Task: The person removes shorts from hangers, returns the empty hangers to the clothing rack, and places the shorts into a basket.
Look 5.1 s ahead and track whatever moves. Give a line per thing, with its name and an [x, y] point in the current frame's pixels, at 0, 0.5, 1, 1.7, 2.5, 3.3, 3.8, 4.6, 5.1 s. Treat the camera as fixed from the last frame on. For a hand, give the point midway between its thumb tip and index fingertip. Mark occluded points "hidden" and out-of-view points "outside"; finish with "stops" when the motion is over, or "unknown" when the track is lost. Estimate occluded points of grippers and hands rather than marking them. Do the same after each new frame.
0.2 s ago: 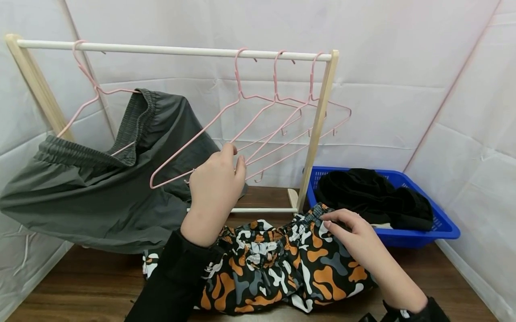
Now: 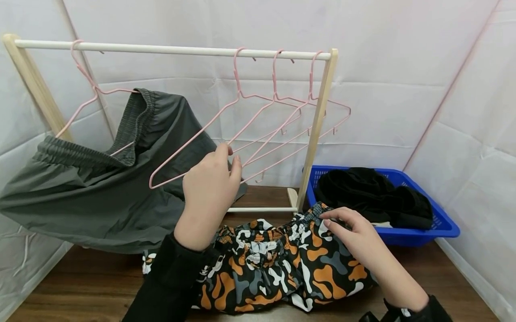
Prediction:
orange camouflage shorts: [268, 265] [268, 265] [268, 265] [266, 263] [262, 262] [262, 260] [267, 254] [284, 232] [317, 202]
left hand: [236, 155] [234, 158] [237, 189] [238, 202] [241, 204] [245, 204] [241, 201] [233, 194] [234, 193]
right hand: [321, 215] [321, 217] [309, 230] [268, 252] [257, 261] [264, 256] [276, 238] [316, 209] [366, 186]

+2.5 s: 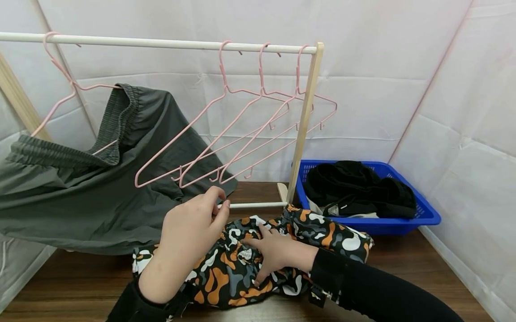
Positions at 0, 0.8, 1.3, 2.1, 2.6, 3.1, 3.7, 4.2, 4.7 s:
orange camouflage shorts: [254, 258] [254, 255] [258, 250] [274, 227] [306, 196] [337, 172] [360, 158] [357, 160] [355, 162]
left hand: [230, 200] [235, 200] [231, 198] [222, 191] stops
right hand: [249, 257] [256, 252] [267, 233] [305, 203] [353, 178] [389, 162] [408, 152] [407, 144] [396, 134]

